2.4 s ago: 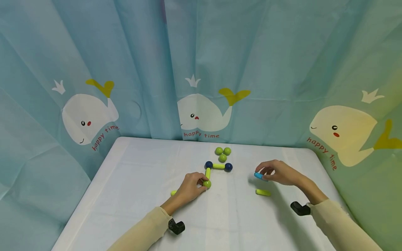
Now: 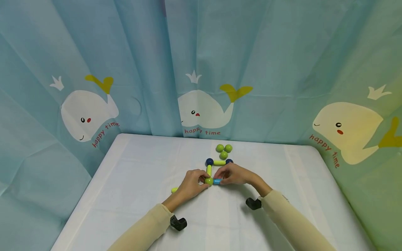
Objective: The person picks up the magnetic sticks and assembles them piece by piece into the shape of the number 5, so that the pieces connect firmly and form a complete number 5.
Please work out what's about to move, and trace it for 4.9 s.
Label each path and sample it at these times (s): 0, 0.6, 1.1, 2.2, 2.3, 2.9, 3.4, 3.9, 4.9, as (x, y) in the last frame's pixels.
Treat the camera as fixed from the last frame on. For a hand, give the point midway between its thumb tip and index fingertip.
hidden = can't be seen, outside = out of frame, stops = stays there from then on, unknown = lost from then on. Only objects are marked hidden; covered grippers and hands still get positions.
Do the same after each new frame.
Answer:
right hand: (226, 182) (226, 182) (229, 180) (254, 167) (255, 165) (247, 155) (240, 147) (235, 149) (239, 151)

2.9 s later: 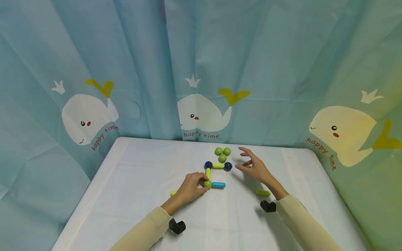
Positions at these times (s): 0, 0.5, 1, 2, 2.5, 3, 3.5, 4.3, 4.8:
green magnetic ball: (227, 151) (227, 151) (227, 151) (231, 153) (237, 158) (244, 169) (243, 179) (232, 185) (231, 186)
right hand: (245, 157) (238, 150) (234, 152) (238, 153) (244, 158) (251, 171) (249, 180) (239, 186) (238, 188)

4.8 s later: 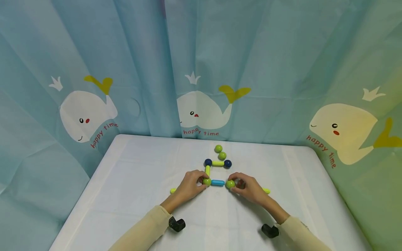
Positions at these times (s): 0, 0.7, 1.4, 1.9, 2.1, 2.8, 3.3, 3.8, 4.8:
lime green magnetic stick: (266, 190) (266, 190) hidden hidden hidden (262, 190) (261, 190) (260, 188) (249, 197)
right hand: (237, 186) (236, 185) (240, 184) (256, 182) (262, 183) (267, 190) (266, 191) (265, 188) (253, 193)

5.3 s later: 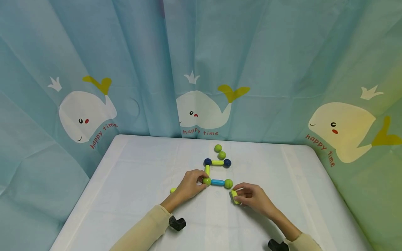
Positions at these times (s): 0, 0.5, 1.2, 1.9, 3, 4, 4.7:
right hand: (241, 195) (238, 193) (236, 193) (236, 194) (247, 178) (235, 153) (229, 153)

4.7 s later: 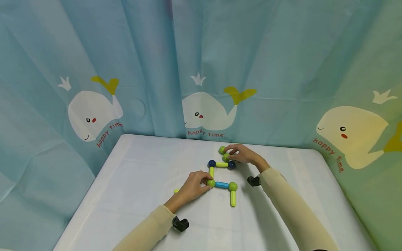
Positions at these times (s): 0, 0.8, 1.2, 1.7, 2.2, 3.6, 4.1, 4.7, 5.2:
lime green magnetic stick: (233, 199) (233, 199) (233, 199) (233, 199) (233, 199) (233, 190) stops
green magnetic ball: (226, 158) (226, 157) (226, 158) (227, 157) (237, 157) (236, 204) stops
left hand: (221, 184) (220, 184) (220, 184) (220, 184) (221, 184) (221, 176) (221, 175) (235, 181) (240, 191)
right hand: (234, 155) (233, 156) (233, 157) (234, 155) (244, 157) (244, 204) stops

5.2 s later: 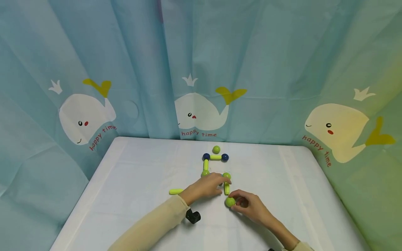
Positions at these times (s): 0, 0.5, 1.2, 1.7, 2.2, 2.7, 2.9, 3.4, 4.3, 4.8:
left hand: (234, 188) (236, 188) (236, 190) (236, 189) (236, 189) (234, 185) (228, 182) (206, 179) (188, 191) (187, 193)

